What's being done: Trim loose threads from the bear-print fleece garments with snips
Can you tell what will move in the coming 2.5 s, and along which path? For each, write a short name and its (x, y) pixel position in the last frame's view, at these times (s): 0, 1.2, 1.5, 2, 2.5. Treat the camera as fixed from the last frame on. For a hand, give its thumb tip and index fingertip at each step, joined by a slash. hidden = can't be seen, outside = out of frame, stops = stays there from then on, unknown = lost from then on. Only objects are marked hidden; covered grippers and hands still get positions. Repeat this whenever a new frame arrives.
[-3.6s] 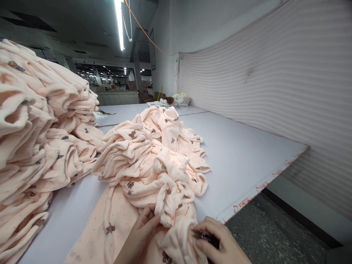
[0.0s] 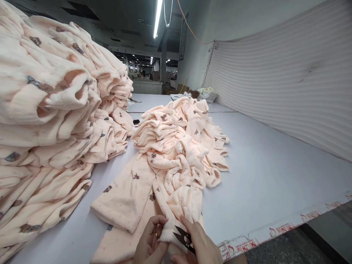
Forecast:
black thread snips: (185, 239) (196, 230) (211, 222) (188, 231) (151, 207)
pink bear-print fleece garment: (177, 205) (180, 212) (183, 212) (183, 201) (174, 198)
left hand: (169, 238)/(167, 222) (163, 207)/(183, 218) (179, 216)/(186, 214) (185, 202)/(189, 199) (94, 215)/(93, 208)
right hand: (175, 248)/(177, 224) (190, 231)/(184, 221) (195, 224)/(195, 213) (183, 224)/(179, 225) (144, 207)/(140, 206)

